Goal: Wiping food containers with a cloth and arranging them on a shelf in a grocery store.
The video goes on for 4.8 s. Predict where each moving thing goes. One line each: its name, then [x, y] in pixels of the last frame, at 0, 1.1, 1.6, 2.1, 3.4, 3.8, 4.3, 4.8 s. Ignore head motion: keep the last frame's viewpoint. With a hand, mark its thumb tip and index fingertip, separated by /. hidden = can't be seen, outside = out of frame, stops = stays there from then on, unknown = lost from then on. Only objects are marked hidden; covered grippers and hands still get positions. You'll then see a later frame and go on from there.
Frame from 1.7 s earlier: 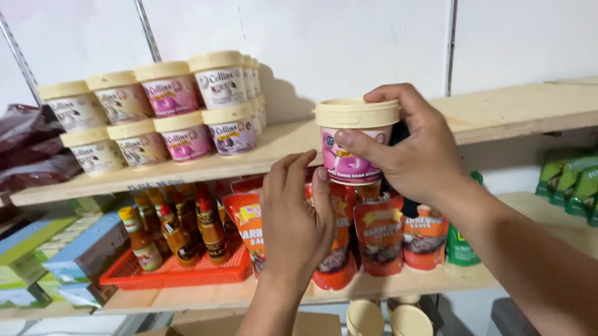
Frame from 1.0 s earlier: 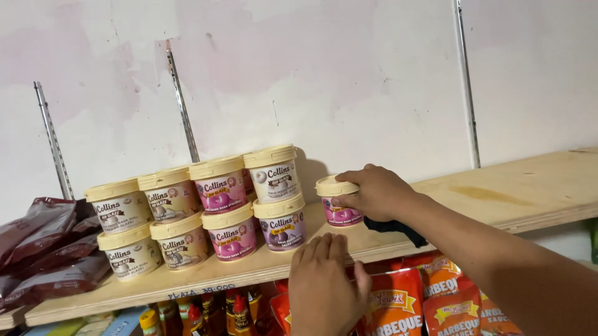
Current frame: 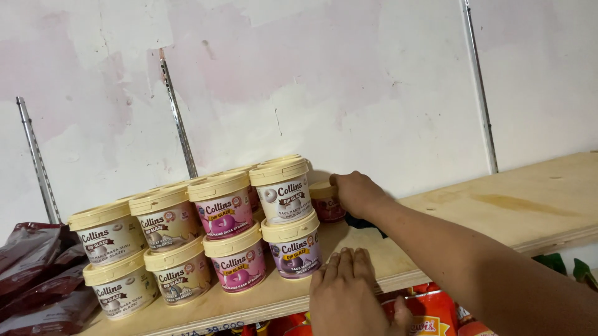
pink Collins tub with cream lid: [326, 201] [321, 185] stops
black cloth: [363, 222] [503, 263] outside outside outside outside outside outside
left hand: [394, 296]/[354, 245] [393, 272]/[383, 235] outside outside outside outside outside outside
right hand: [341, 190]/[333, 184] [479, 268]/[500, 265] outside outside outside outside outside outside

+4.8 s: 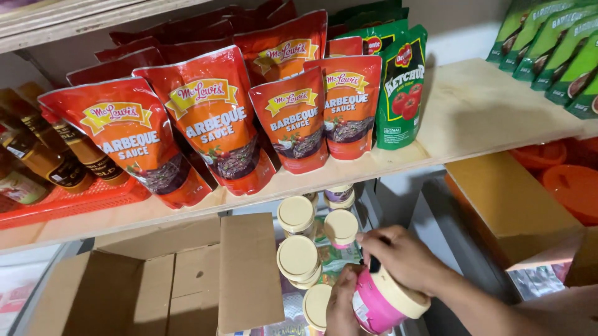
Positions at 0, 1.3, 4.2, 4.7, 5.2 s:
pink Collins tub with cream lid: [388, 299] [340, 245] outside outside outside
black cloth: [376, 254] [395, 242] outside outside [279, 73]
right hand: [359, 240]/[360, 253] [356, 271]/[356, 217] outside outside [344, 16]/outside

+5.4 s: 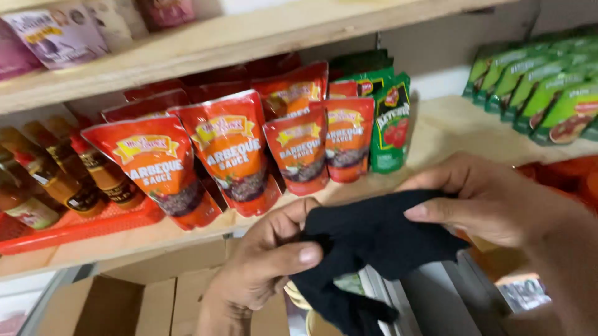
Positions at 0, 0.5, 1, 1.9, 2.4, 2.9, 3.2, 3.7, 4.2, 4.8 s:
pink Collins tub with cream lid: [343, 253] [343, 253] hidden hidden [358, 269] [406, 286] [395, 283] [388, 288] [376, 277] [341, 262]
black cloth: [374, 245] [380, 307] [345, 227] [338, 236] [359, 273] [389, 289] [376, 266] [385, 269] [373, 245] [424, 305]
left hand: [329, 247]/[340, 229] [377, 301]/[375, 297] [340, 236]/[335, 223] [347, 285]/[347, 283] [331, 265]/[342, 254] [368, 278]/[391, 275] [350, 279]/[371, 263] [354, 286]/[380, 269] [359, 280]/[365, 268] [312, 272]/[341, 253]
right hand: [419, 215]/[400, 211] [401, 281]/[377, 284] [350, 228]/[370, 214] [334, 255]/[322, 231] [359, 255]/[355, 238] [395, 254]/[399, 270] [390, 275]/[386, 255] [385, 291]/[396, 289] [401, 242]/[396, 225] [402, 266]/[392, 278]

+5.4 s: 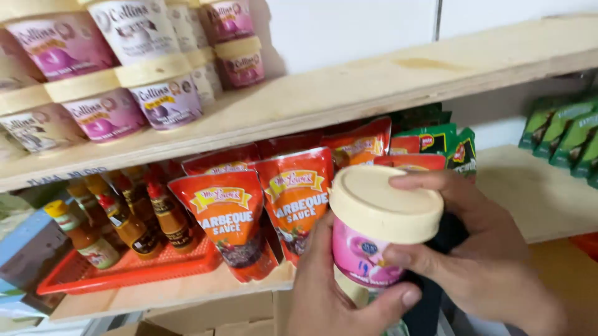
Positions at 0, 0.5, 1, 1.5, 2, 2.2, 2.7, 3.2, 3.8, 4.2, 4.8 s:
pink Collins tub with cream lid: [381, 227] [211, 62] [212, 72] [208, 71] [214, 66] [214, 66] hidden hidden hidden hidden hidden
beige Collins tub with cream lid: hidden hidden hidden hidden hidden hidden hidden outside outside outside [414, 317]
black cloth: [439, 271] [306, 132] [283, 103] [279, 109] [283, 109] [309, 146] [380, 320] outside [421, 322] [441, 327] outside
left hand: [407, 282]/[354, 202] [259, 123]/[214, 92] [253, 167]/[216, 123] [251, 171]/[214, 121] [243, 160]/[214, 113] [268, 184]/[244, 142] outside/[363, 334] outside outside outside [407, 312]/[404, 313]
right hand: [389, 253]/[396, 191] [235, 76]/[253, 43] [248, 74]/[249, 56] [241, 78]/[251, 53] [280, 109]/[297, 107] [302, 153]/[315, 138] [374, 319]/[376, 299] outside [419, 325]/[415, 332] [432, 327]/[423, 321] outside

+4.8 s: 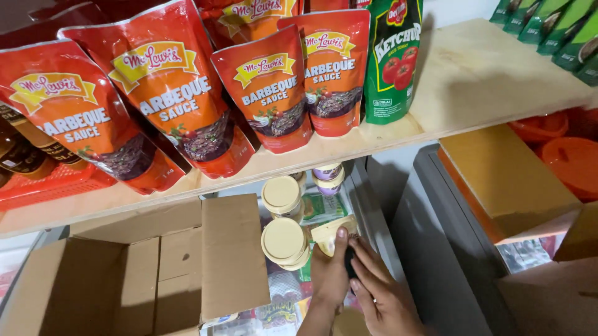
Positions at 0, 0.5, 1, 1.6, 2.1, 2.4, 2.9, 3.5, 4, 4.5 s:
beige Collins tub with cream lid: [335, 238] [337, 246] [341, 268] [337, 257] stops
beige Collins tub with cream lid: [349, 324] [347, 316] [389, 231] [362, 231] [353, 254] [383, 265] [366, 248] [338, 215] [337, 221] hidden
white Collins tub with cream lid: [281, 195] [281, 195] [281, 195] [281, 195] [281, 195] [281, 195] [281, 195] [282, 190] [262, 184] [295, 217]
black cloth: [351, 261] [352, 323] [412, 224] [374, 217] [344, 230] [378, 232] [363, 223] [340, 203] [347, 203] [302, 217]
left hand: [341, 229]/[343, 229] [319, 232]/[330, 226] [359, 279]/[331, 252] [371, 282]/[320, 235] [384, 270]/[357, 233] [394, 281]/[367, 240] [381, 262]/[351, 222] [304, 207]/[279, 183] [284, 190]/[249, 174] [335, 225]/[308, 193]
right hand: [358, 280]/[355, 255] [349, 324]/[346, 307] [391, 236]/[397, 221] [354, 248]/[365, 217] [344, 228]/[345, 227] [366, 206]/[362, 205] [355, 202]/[353, 218] [328, 230]/[345, 194] [344, 204]/[352, 193] [294, 231]/[299, 186]

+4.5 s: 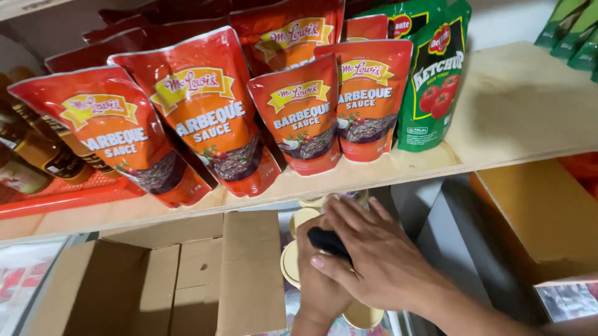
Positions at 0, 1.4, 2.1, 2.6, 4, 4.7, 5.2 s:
white Collins tub with cream lid: [322, 245] outside hidden outside outside hidden hidden
black cloth: [329, 244] outside outside outside outside [310, 253] [322, 236]
left hand: [363, 252]/[336, 216] [185, 294]/[234, 240] unknown
right hand: [321, 259]/[326, 210] [295, 319]/[278, 226] unknown

